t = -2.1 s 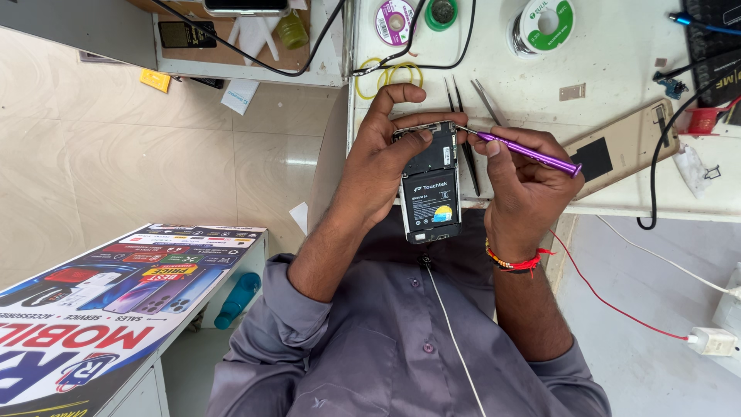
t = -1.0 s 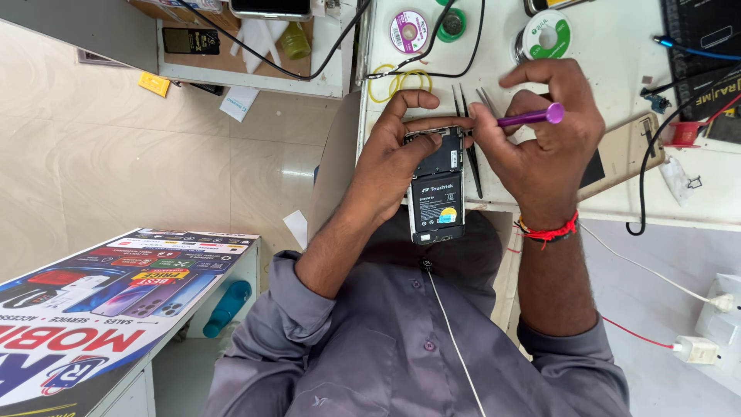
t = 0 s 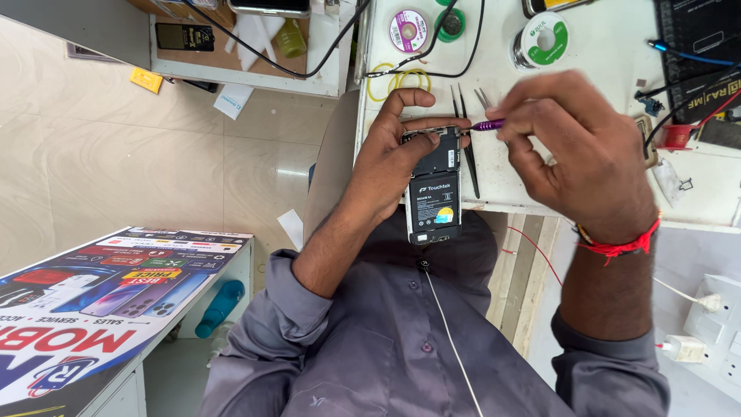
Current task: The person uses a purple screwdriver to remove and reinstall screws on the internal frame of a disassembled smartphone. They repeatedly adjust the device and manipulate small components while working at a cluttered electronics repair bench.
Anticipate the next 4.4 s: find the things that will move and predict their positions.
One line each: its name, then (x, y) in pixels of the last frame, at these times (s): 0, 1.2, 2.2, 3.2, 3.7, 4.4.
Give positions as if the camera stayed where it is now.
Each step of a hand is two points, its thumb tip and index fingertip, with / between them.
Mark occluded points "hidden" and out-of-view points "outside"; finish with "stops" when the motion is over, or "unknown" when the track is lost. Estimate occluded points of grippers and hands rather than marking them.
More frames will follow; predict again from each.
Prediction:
purple precision screwdriver: (502, 124) (487, 129) (499, 131) (513, 115) (549, 108) (466, 131)
left hand: (433, 137)/(433, 101) (431, 135)/(417, 110) (433, 137)/(414, 114) (431, 137)/(415, 111) stops
right hand: (507, 125)/(512, 127) (486, 137)/(502, 133) (481, 125)/(505, 125) (488, 120)/(513, 102) (531, 111)/(585, 87) (463, 133)/(469, 131)

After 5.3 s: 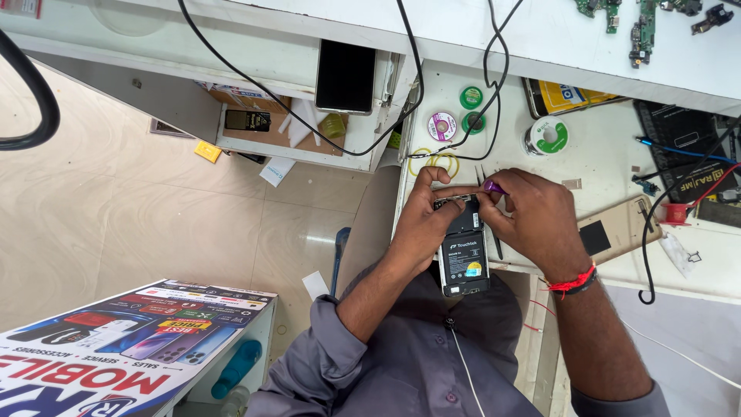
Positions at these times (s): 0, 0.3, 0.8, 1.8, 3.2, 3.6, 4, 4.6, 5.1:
purple precision screwdriver: (490, 188) (491, 195) (520, 190) (492, 188) (486, 192) (517, 186) (498, 187) (484, 180) (520, 176)
right hand: (483, 197)/(492, 191) (485, 199)/(490, 193) (499, 190)/(504, 187) (483, 205)/(492, 196) (482, 195)/(491, 191) (496, 194)/(503, 191) (481, 196)/(490, 182) (477, 197)/(483, 181) (497, 191)/(508, 186)

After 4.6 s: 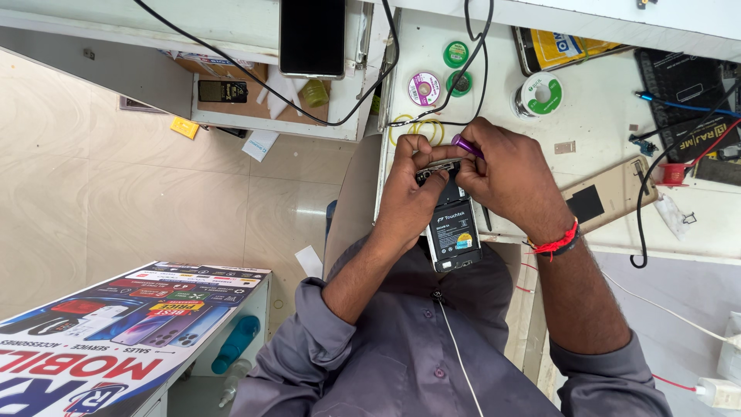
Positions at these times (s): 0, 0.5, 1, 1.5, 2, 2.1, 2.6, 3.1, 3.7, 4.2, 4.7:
purple precision screwdriver: (470, 147) (509, 141) (487, 150) (472, 149) (471, 146) (471, 144) (501, 137) (492, 155) (474, 146) (481, 142) (527, 133)
right hand: (463, 166)/(470, 148) (484, 159)/(496, 153) (467, 165)/(476, 149) (466, 168)/(473, 149) (465, 167)/(473, 146) (465, 164)/(473, 145) (475, 159)/(490, 153) (468, 172)/(476, 159) (466, 170)/(476, 158) (468, 169)/(481, 162) (506, 160)/(514, 166)

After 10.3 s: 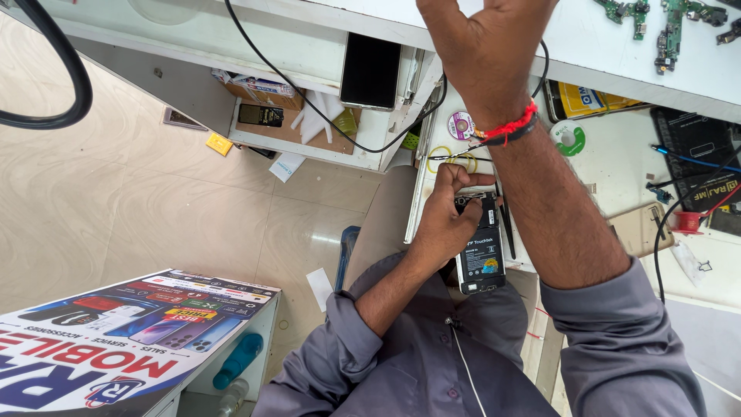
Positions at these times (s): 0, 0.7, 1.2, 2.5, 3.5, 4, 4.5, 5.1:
opened black smartphone with exposed battery: (480, 241) (475, 246) (498, 238) (478, 241) stops
purple precision screwdriver: hidden (720, 163) (670, 244) (557, 202) (557, 205) (560, 208) (554, 212) (552, 205)
left hand: (475, 204)/(468, 183) (471, 208)/(464, 184) (491, 200)/(494, 171) (480, 205)/(496, 181) stops
right hand: outside/(446, 5) (692, 143)/(669, 146) (667, 247)/(649, 244) (567, 197)/(552, 207) (563, 201)/(555, 209) (567, 202)/(558, 212) (556, 203)/(556, 212) (554, 196)/(552, 207)

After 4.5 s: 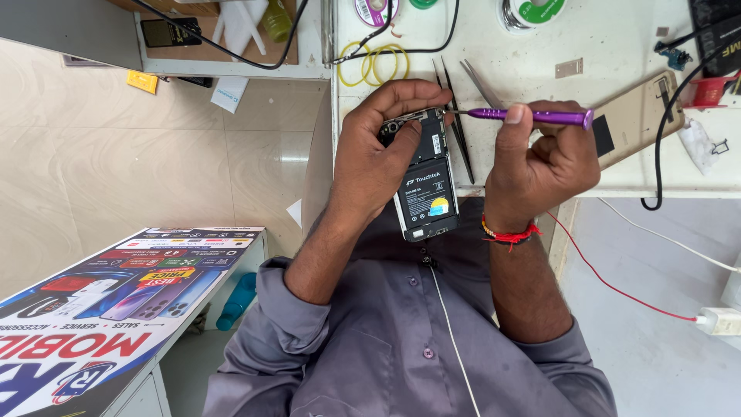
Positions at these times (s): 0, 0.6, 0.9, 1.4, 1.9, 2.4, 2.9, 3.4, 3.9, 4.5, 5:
purple precision screwdriver: (520, 116) (517, 107) (516, 106) (486, 104) (474, 74) (495, 104) (476, 104) (485, 96) (488, 93) (476, 87) (479, 96)
left hand: (422, 122)/(436, 88) (421, 121)/(435, 87) (421, 121)/(435, 87) (422, 123)/(440, 89) (415, 124)/(435, 87) (414, 126)/(437, 89) (413, 129)/(427, 81) (412, 130)/(399, 76) (413, 128)/(396, 77) (412, 129)/(394, 82) (411, 130)/(394, 84)
right hand: (520, 103)/(523, 116) (517, 93)/(518, 109) (514, 96)/(517, 111) (446, 107)/(481, 97) (445, 99)/(525, 53) (471, 112)/(518, 103) (470, 115)/(469, 102) (461, 123)/(482, 89) (472, 104)/(471, 90) (459, 99)/(457, 86) (461, 106)/(478, 92)

